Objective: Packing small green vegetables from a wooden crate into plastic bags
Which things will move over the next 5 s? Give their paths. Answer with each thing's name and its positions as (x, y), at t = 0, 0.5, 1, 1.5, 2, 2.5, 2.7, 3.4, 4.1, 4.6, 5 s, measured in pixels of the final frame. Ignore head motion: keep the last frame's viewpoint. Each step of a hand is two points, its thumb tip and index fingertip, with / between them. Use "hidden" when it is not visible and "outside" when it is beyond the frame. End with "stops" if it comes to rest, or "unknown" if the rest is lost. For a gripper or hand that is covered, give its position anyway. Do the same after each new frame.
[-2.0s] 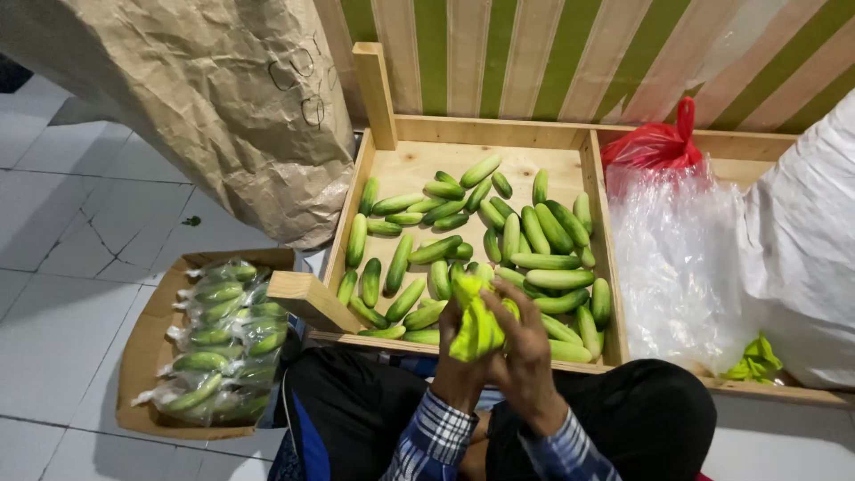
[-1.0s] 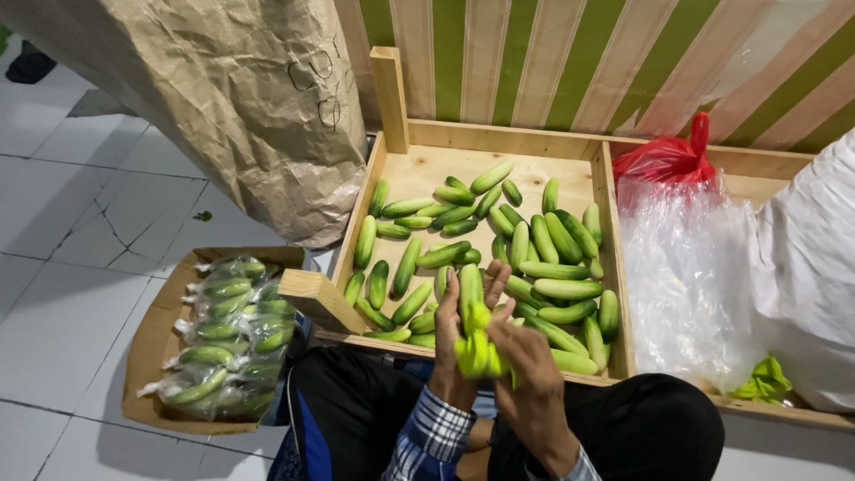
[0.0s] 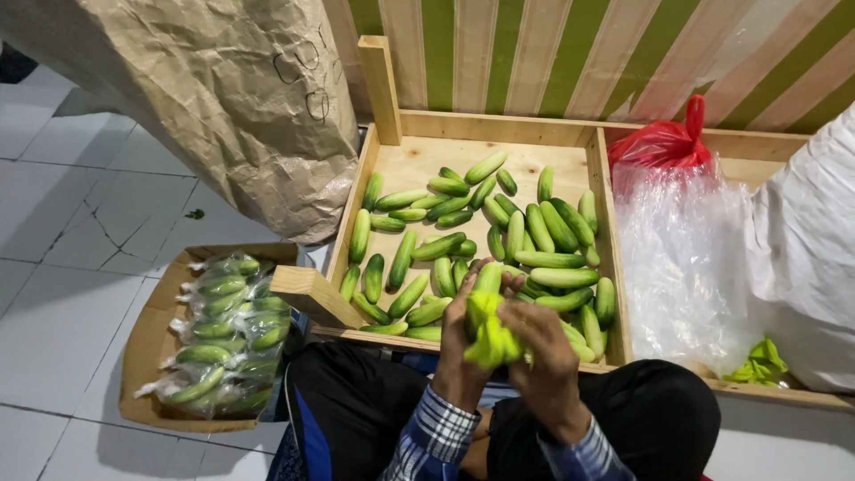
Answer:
small green cucumber: (486, 297) (479, 299) (480, 287) (499, 301) (514, 302) (497, 291) (498, 294) (494, 308) (497, 309) (494, 312) (489, 290)
yellow-green wiping cloth: (490, 333) (476, 355) (476, 328) (507, 269) (531, 282) (495, 330) (487, 323) (505, 286) (504, 275) (502, 286) (484, 335)
left hand: (473, 277)/(488, 263) (472, 276)/(512, 267) (466, 270)/(493, 258) (488, 281)/(493, 271) (494, 268)/(487, 264) (483, 268)/(489, 249) (483, 284)/(503, 259) (489, 272)/(498, 266) (481, 271)/(496, 256) (484, 279)/(496, 270) (469, 267)/(482, 245)
right hand: (522, 342)/(501, 314) (507, 357)/(483, 340) (504, 349)/(486, 314) (530, 294)/(523, 248) (517, 303)/(513, 280) (508, 354)/(508, 302) (504, 336)/(501, 300) (525, 320)/(519, 269) (522, 304)/(517, 263) (525, 306)/(519, 269) (508, 346)/(492, 327)

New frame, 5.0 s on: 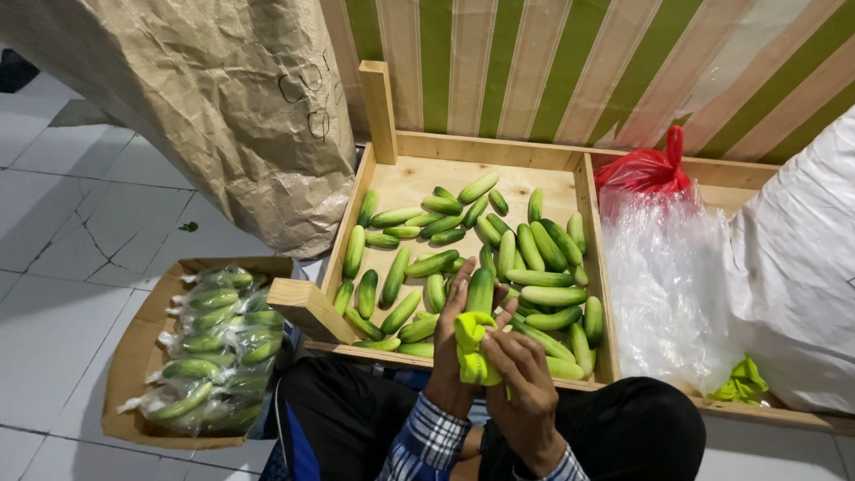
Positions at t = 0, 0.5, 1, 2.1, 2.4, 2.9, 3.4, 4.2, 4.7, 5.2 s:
small green cucumber: (480, 305) (480, 304) (486, 322) (483, 322) (482, 309) (485, 318) (492, 321) (458, 303) (468, 305) (469, 306)
yellow-green wiping cloth: (476, 347) (484, 320) (497, 285) (494, 311) (469, 359) (497, 306) (512, 286) (540, 365) (524, 373) (536, 389)
left hand: (461, 282)/(473, 260) (468, 282)/(473, 265) (474, 289)/(485, 278) (475, 287)/(500, 277) (473, 285)/(506, 274) (480, 284)/(515, 272) (484, 285)/(500, 270) (446, 280)/(466, 267) (458, 281)/(474, 271) (460, 281)/(475, 272)
right hand: (498, 359)/(484, 340) (508, 342)/(501, 311) (518, 305)/(513, 272) (519, 328)/(510, 296) (512, 372)/(478, 345) (514, 330)/(515, 292) (529, 318)/(528, 277) (551, 364)/(554, 343) (533, 372)/(536, 368) (561, 343)/(560, 339)

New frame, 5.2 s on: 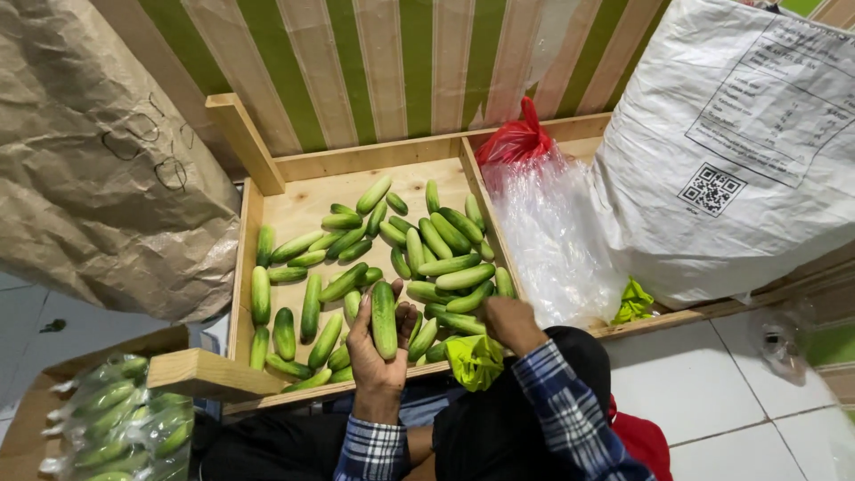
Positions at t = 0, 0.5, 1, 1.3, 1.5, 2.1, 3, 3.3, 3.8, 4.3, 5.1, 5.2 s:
small green cucumber: (383, 319) (394, 321) (401, 319) (396, 319) (396, 321) (414, 330) (388, 311) (403, 330) (412, 307) (420, 299) (432, 298) (433, 300)
small clear plastic bag: hidden hidden hidden (508, 226) (497, 223) (502, 234) (405, 278) (392, 306) (385, 303) (388, 317) (394, 309) (394, 311)
left hand: (367, 297)/(382, 284) (378, 297)/(391, 286) (386, 294)/(400, 282) (382, 296)/(395, 283) (383, 297)/(394, 287) (404, 305)/(414, 295) (377, 285)/(388, 277) (385, 297)/(388, 288) (384, 302)/(384, 296) (390, 302)/(389, 307) (370, 314)/(370, 301) (384, 320)/(376, 301)
right hand: (488, 323)/(486, 320) (521, 258)/(524, 254) (503, 218)/(514, 205) (495, 206)/(513, 195) (485, 209)/(503, 200) (497, 202)/(499, 210) (413, 279)/(412, 270) (392, 302)/(396, 294) (414, 290)/(419, 272) (397, 314)/(396, 285) (407, 306)/(411, 292) (408, 306)/(412, 291)

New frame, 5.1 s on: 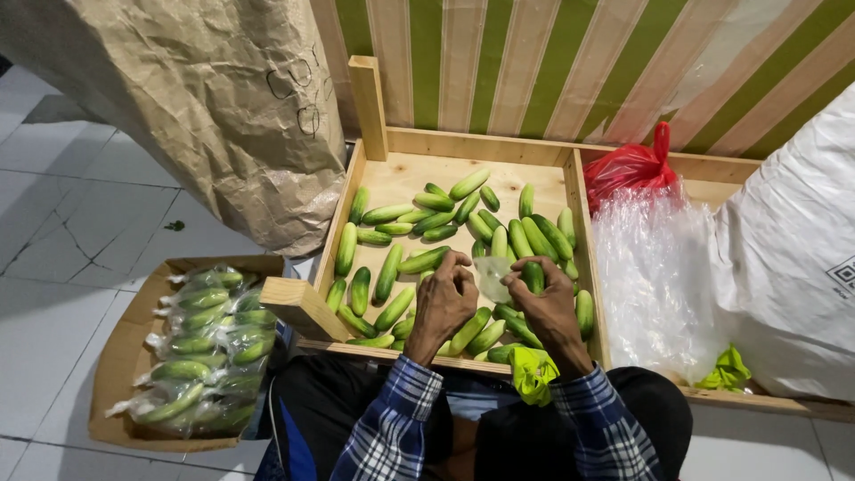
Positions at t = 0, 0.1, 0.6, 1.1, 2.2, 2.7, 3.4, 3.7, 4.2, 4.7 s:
small green cucumber: (533, 279) (533, 281) (529, 285) (531, 266) (494, 301) (492, 300) (492, 297) (494, 299) (491, 301) (488, 307)
left hand: (468, 278)/(470, 266) (481, 287)/(476, 268) (474, 276)/(480, 267) (482, 277)/(490, 271) (484, 268)/(492, 266) (483, 267)/(490, 264) (474, 268)/(486, 252) (480, 270)/(494, 259) (482, 265)/(487, 266) (495, 283)/(475, 263)
right hand: (506, 280)/(513, 268) (508, 280)/(515, 268) (504, 275)/(511, 272) (534, 261)/(543, 240) (510, 300)/(499, 269) (513, 299)/(504, 284) (510, 290)/(505, 285) (510, 298)/(499, 279) (515, 290)/(512, 291) (518, 287)/(518, 280)

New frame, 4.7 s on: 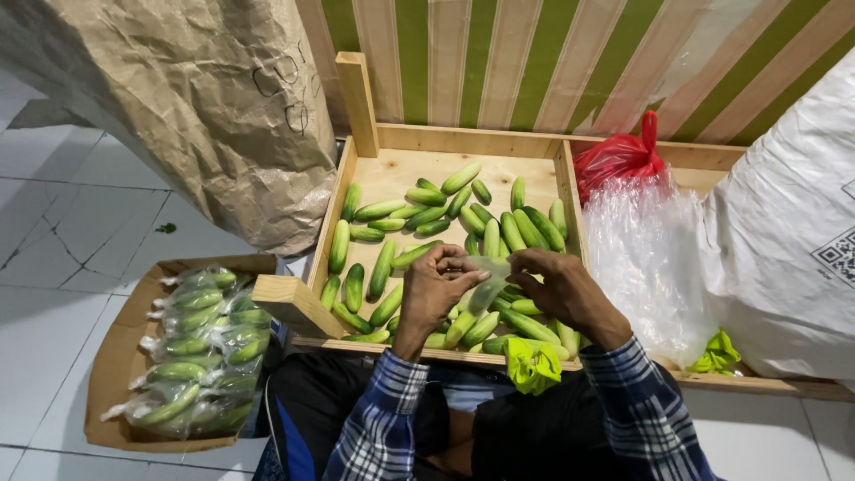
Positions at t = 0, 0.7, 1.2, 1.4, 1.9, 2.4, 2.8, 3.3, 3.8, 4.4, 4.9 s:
small green cucumber: (481, 299) (492, 297) (498, 294) (514, 294) (500, 300) (497, 299) (493, 312) (497, 298) (491, 300) (481, 313) (491, 307)
small clear plastic bag: (485, 285) (495, 285) (502, 284) (507, 281) (502, 286) (497, 287) (495, 302) (498, 284) (494, 287) (485, 302) (497, 292)
left hand: (488, 275)/(467, 256) (487, 248)/(483, 252) (504, 263)/(490, 250) (521, 280)/(504, 247) (506, 246)/(504, 249) (515, 250)/(511, 246) (518, 254)/(518, 251) (511, 257)/(510, 235) (508, 251)/(511, 243) (512, 268)/(510, 251) (514, 257)/(528, 254)
right hand: (510, 278)/(510, 272) (514, 256)/(522, 240) (519, 250)/(525, 238) (517, 250)/(523, 239) (511, 255)/(519, 243) (509, 265)/(515, 241) (505, 264)/(513, 245) (513, 255)/(523, 243) (514, 264)/(520, 241) (505, 271)/(504, 251) (508, 253)/(511, 239)

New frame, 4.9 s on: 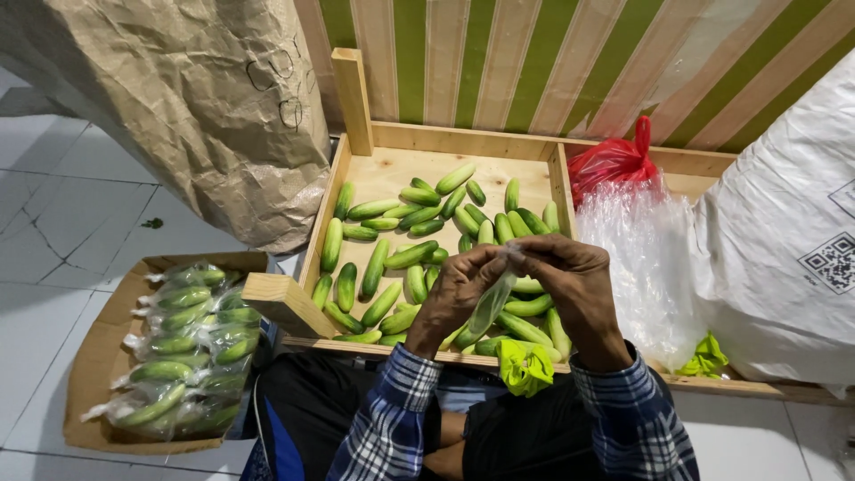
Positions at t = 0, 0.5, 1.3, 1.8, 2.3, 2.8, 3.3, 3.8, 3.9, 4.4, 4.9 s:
small green cucumber: (486, 310) (483, 321) (489, 327) (490, 332) (479, 308) (490, 311) (466, 276) (453, 261) (454, 252) (487, 279) (492, 294)
small clear plastic bag: (492, 295) (490, 302) (496, 306) (494, 317) (483, 299) (495, 295) (477, 274) (470, 272) (468, 264) (487, 275) (491, 286)
left hand: (510, 260)/(523, 257) (510, 259)/(516, 280) (511, 266)/(516, 283) (507, 273)/(509, 291) (501, 270)/(516, 269) (487, 256)/(509, 275) (479, 258)/(492, 256) (484, 286)/(478, 281) (473, 280)/(469, 278) (484, 274)/(485, 259) (484, 263)/(488, 260)
right hand: (504, 256)/(507, 242) (506, 272)/(517, 211) (540, 238)/(526, 229) (517, 274)/(502, 257) (502, 270)/(506, 262) (497, 266)/(497, 253) (493, 283)/(492, 274) (475, 292)/(476, 284) (470, 294)/(473, 286) (492, 277)/(487, 271) (497, 263)/(497, 260)

